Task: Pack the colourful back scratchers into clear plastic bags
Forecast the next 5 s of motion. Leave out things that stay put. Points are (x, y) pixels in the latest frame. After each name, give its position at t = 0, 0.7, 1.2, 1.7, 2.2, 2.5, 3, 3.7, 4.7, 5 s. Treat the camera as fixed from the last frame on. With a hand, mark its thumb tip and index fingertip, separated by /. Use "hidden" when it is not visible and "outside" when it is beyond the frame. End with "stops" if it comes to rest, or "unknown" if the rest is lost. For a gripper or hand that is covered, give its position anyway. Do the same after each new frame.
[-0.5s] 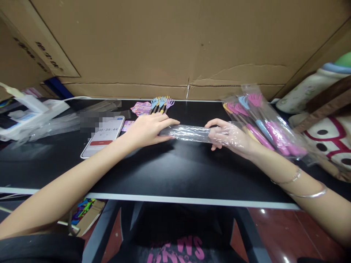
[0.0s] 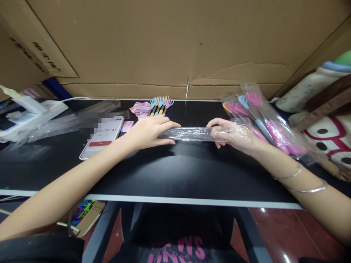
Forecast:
clear plastic bag: (201, 134) (203, 133) (203, 131) (202, 131) (199, 133) (197, 135) (198, 128) (200, 111) (189, 119) (190, 119)
purple back scratcher: (164, 113) (164, 113) (164, 113) (164, 113) (164, 113) (164, 113) (164, 113) (158, 115) (211, 126) (212, 124)
left hand: (176, 141)/(177, 127) (168, 138)/(176, 127) (166, 137)/(175, 125) (167, 136)/(173, 123) (171, 140)/(174, 125) (175, 143)/(176, 127) (174, 135)/(177, 124) (168, 121)/(171, 112) (166, 124)/(169, 114) (166, 124)/(169, 114)
right hand: (208, 136)/(208, 130) (210, 135)/(212, 128) (212, 133)/(213, 126) (213, 132)/(215, 126) (209, 135)/(209, 130) (207, 136)/(208, 131) (212, 126)/(210, 125) (172, 119)/(166, 120) (213, 130)/(214, 129) (212, 126)/(216, 127)

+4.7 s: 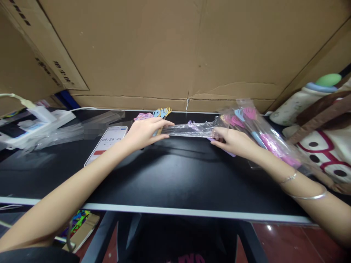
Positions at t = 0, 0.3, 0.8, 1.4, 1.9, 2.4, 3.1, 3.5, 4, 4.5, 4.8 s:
clear plastic bag: (189, 130) (190, 130) (191, 130) (189, 133) (188, 132) (186, 134) (185, 138) (184, 138) (184, 135) (183, 139) (182, 140)
purple back scratcher: (210, 138) (210, 136) (235, 123) (231, 128) (236, 129) (226, 134) (219, 139) (217, 138) (218, 138) (212, 140) (210, 141)
left hand: (168, 135)/(171, 126) (168, 135)/(170, 126) (167, 135)/(171, 125) (166, 138)/(167, 130) (164, 136)/(166, 128) (166, 139)/(167, 130) (168, 141)/(171, 130) (167, 140)/(170, 129) (166, 139)/(169, 129) (169, 142)/(173, 132) (170, 144)/(174, 133)
right hand: (212, 141)/(213, 140) (210, 137)/(214, 137) (230, 120)/(226, 123) (234, 132)/(233, 130) (240, 132)/(237, 130) (227, 137)/(226, 135) (221, 143)/(217, 140) (220, 141)/(216, 140) (220, 141)/(218, 138) (216, 144)/(218, 138) (215, 145)/(215, 140)

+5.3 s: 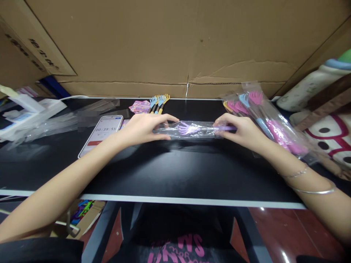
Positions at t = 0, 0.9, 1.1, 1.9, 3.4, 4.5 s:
clear plastic bag: (181, 130) (182, 134) (182, 133) (173, 130) (177, 122) (179, 126)
purple back scratcher: (210, 129) (205, 132) (203, 132) (206, 128) (205, 124) (199, 125)
left hand: (171, 135)/(175, 121) (173, 136)/(176, 126) (174, 135)/(176, 126) (170, 135)/(179, 119) (169, 127)/(174, 113) (172, 131)/(179, 118)

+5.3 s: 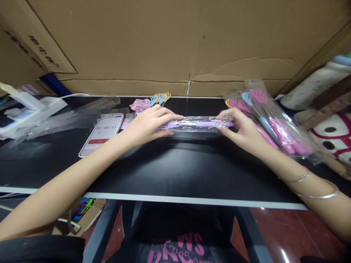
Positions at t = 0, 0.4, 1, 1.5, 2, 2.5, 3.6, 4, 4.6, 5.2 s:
clear plastic bag: (183, 125) (185, 125) (186, 125) (188, 127) (189, 122) (188, 123) (187, 127) (187, 124) (189, 121) (189, 118)
purple back scratcher: (197, 124) (197, 125) (193, 127) (192, 128) (190, 124) (188, 125) (185, 127) (184, 127) (185, 125) (185, 123)
left hand: (173, 132)/(181, 118) (174, 133)/(182, 119) (174, 135)/(180, 116) (169, 133)/(177, 121) (167, 130)/(174, 118) (167, 132)/(174, 120) (170, 130)/(169, 128) (170, 130)/(167, 129) (171, 129)/(167, 128) (169, 125)/(166, 124)
right hand: (217, 127)/(218, 120) (214, 128)/(218, 119) (215, 126)/(216, 122) (216, 125)/(214, 125) (225, 114)/(214, 118) (221, 119)/(216, 120) (220, 119)/(214, 120) (218, 126)/(213, 119) (212, 133)/(209, 129) (218, 122)/(214, 122)

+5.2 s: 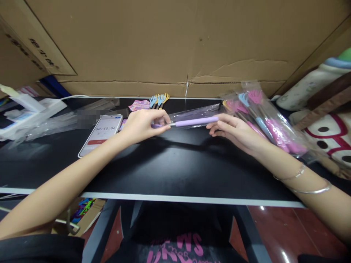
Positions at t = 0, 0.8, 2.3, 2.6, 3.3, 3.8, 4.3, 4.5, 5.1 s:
clear plastic bag: (186, 118) (195, 110) (186, 131) (186, 132) (185, 126) stops
purple back scratcher: (183, 123) (195, 110) (188, 127) (188, 126) (186, 126) (187, 127) stops
left hand: (167, 125)/(165, 124) (179, 107)/(178, 106) (184, 165)/(186, 146) (180, 157)/(182, 148) (176, 153)/(185, 147) (188, 151)/(183, 147) (186, 146)/(181, 147) (185, 146)/(180, 145) (186, 141)/(181, 143)
right hand: (214, 122)/(211, 122) (237, 114)/(235, 117) (196, 154)/(198, 153) (197, 154)/(200, 156) (199, 150)/(194, 154) (198, 146)/(196, 149) (194, 144)/(197, 143) (194, 144)/(199, 138) (194, 141)/(197, 138)

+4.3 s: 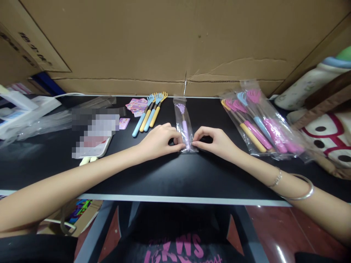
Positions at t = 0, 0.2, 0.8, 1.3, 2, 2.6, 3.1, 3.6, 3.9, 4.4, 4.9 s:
left hand: (184, 145)/(179, 147) (183, 146)/(178, 145) (184, 140)/(178, 143) (185, 141)/(178, 142) (183, 144)/(186, 140) (175, 155)/(186, 143) (173, 169)/(186, 141) (174, 169)/(184, 139) (175, 165)/(184, 137) (174, 165)/(185, 137) (173, 167)/(186, 141)
right hand: (192, 144)/(195, 143) (192, 144)/(197, 137) (192, 140)/(195, 137) (194, 139)/(194, 139) (195, 141)/(194, 141) (202, 145)/(191, 143) (205, 163)/(190, 142) (202, 164)/(189, 139) (200, 161)/(188, 137) (200, 164)/(188, 138) (201, 167)/(188, 142)

